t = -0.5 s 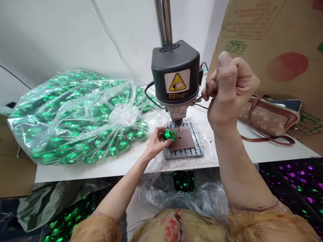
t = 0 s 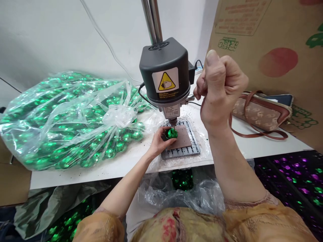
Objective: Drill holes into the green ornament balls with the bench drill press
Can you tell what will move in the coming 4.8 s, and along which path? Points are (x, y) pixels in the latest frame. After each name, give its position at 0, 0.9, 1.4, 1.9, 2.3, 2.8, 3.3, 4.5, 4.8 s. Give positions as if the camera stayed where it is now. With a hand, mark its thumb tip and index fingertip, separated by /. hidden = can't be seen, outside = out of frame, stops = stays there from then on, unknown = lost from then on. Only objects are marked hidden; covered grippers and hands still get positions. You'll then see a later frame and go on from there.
green ornament ball: (172, 134) (177, 134) (177, 134) (177, 135) (186, 162) hidden hidden hidden hidden
drill press feed lever: (196, 95) (195, 102) (195, 104) (196, 107) (194, 97) (192, 97) (193, 97) (198, 99) (198, 100)
left hand: (177, 138)/(172, 129) (181, 139)/(174, 129) (181, 139)/(174, 129) (181, 139)/(174, 129) (192, 169)/(187, 156) (144, 115)/(144, 117) (143, 110)/(140, 108) (174, 134)/(168, 126) (178, 137)/(171, 126)
right hand: (213, 51)/(213, 86) (214, 88)/(214, 113) (211, 106)/(214, 122) (208, 112)/(213, 126) (210, 51)/(210, 84) (213, 55)/(209, 90) (213, 55)/(211, 89) (216, 62)/(215, 90) (218, 62)/(215, 91)

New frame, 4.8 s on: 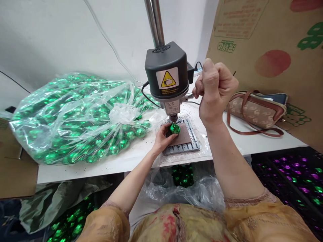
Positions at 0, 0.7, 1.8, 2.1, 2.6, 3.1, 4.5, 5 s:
green ornament ball: (175, 129) (177, 131) (177, 131) (183, 150) hidden hidden hidden hidden
green ornament ball: hidden hidden hidden hidden hidden (149, 117) (173, 127) (177, 131)
left hand: (178, 134)/(172, 124) (181, 134)/(174, 127) (181, 135)/(174, 126) (189, 156)/(183, 146) (150, 119)/(154, 115) (153, 116)/(154, 115) (175, 130)/(170, 123) (181, 135)/(175, 126)
right hand: (209, 62)/(210, 87) (208, 77)/(210, 101) (206, 94)/(210, 114) (204, 54)/(206, 83) (206, 55)/(208, 86) (207, 61)/(207, 89) (208, 66)/(209, 92) (207, 68)/(209, 93)

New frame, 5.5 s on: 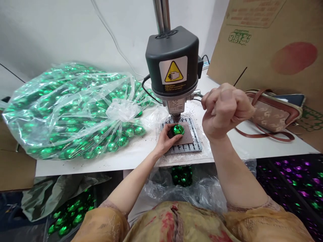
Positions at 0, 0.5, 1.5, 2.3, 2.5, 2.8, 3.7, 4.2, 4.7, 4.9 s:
green ornament ball: (179, 130) (178, 130) (178, 130) (177, 132) (175, 131) (159, 141) hidden hidden hidden hidden
clear plastic bag of green balls: (75, 112) (75, 112) (75, 112) (75, 112) (75, 112) (75, 112) (81, 119) (79, 111) (71, 115) (70, 113)
drill press feed lever: (202, 97) (201, 98) (201, 91) (202, 91) (200, 91) (199, 93) (199, 97) (199, 98) (196, 92) (194, 91)
left hand: (183, 134)/(176, 125) (183, 135)/(176, 125) (182, 134)/(176, 126) (180, 136)/(175, 128) (178, 134)/(174, 129) (166, 138)/(159, 136) (104, 147)/(77, 152) (84, 120)/(83, 123) (90, 142)/(84, 140) (139, 124)/(141, 114)
right hand: (226, 88)/(221, 112) (219, 102)/(222, 120) (228, 41)/(221, 84) (224, 47)/(222, 84) (225, 48)/(222, 85) (225, 52)/(219, 89) (220, 63)/(216, 99) (218, 63)/(215, 97) (220, 61)/(218, 95) (219, 60)/(220, 97)

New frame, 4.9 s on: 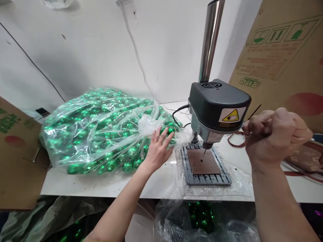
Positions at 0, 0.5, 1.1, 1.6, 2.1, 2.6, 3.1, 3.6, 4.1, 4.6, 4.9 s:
green ornament ball: hidden hidden (173, 137) (195, 152) (201, 155) (204, 157) (204, 157) (204, 156) (206, 167) hidden hidden
drill press feed lever: (244, 126) (244, 131) (247, 127) (251, 128) (252, 127) (249, 129) (246, 131) (245, 133) (250, 128) stops
left hand: (166, 145)/(170, 137) (167, 158)/(168, 158) (177, 140)/(174, 133) (199, 153)/(192, 146) (206, 159)/(199, 149) (207, 161)/(201, 149) (208, 162)/(201, 150) (209, 162)/(200, 150) (214, 173)/(205, 163) (173, 145)/(173, 142) (173, 149)/(174, 143)
right hand: (277, 110)/(272, 134) (279, 112)/(271, 133) (278, 111)/(271, 132) (284, 110)/(271, 133) (286, 111)/(270, 133) (276, 121)/(272, 142) (270, 132)/(274, 150) (263, 140)/(268, 156) (275, 105)/(270, 129) (283, 107)/(270, 130) (284, 109)/(268, 130)

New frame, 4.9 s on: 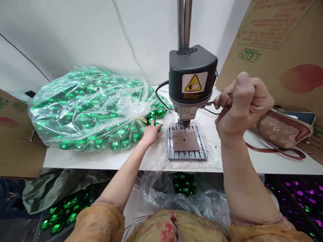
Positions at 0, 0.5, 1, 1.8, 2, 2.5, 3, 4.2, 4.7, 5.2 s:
green ornament ball: (157, 126) (163, 126) (181, 132) (186, 136) (186, 136) (186, 136) (187, 136) hidden hidden hidden
green ornament ball: hidden hidden hidden hidden hidden hidden hidden hidden (161, 124) (179, 133)
left hand: (160, 131)/(161, 125) (155, 121)/(159, 118) (183, 134)/(177, 127) (190, 140)/(183, 131) (191, 140)/(183, 131) (190, 140)/(183, 131) (190, 140)/(184, 131) (156, 117)/(156, 117) (164, 121)/(162, 117) (181, 133)/(173, 129)
right hand: (245, 76)/(232, 103) (242, 80)/(229, 106) (244, 83)/(233, 108) (241, 86)/(237, 111) (240, 92)/(236, 115) (235, 107)/(234, 126) (226, 119)/(228, 132) (244, 72)/(235, 102) (244, 75)/(235, 103) (243, 79)/(235, 106)

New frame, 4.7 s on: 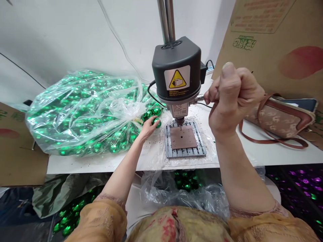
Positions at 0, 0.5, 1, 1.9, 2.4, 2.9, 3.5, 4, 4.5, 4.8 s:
green ornament ball: (157, 123) (175, 131) (180, 132) (182, 133) (183, 133) (180, 137) hidden hidden hidden hidden
green ornament ball: hidden hidden hidden hidden hidden hidden hidden (163, 122) (178, 131) (181, 134)
left hand: (160, 120)/(158, 116) (176, 131)/(169, 128) (184, 136)/(177, 127) (187, 138)/(179, 129) (187, 138)/(180, 129) (187, 142)/(177, 135) (159, 117)/(160, 113) (162, 117)/(160, 116) (181, 134)/(176, 126) (186, 138)/(180, 128)
right hand: (227, 66)/(224, 96) (227, 70)/(225, 100) (229, 71)/(225, 101) (226, 97)/(224, 118) (220, 110)/(222, 125) (220, 47)/(225, 82) (226, 49)/(219, 83) (226, 47)/(223, 83) (227, 53)/(227, 82) (227, 55)/(228, 85)

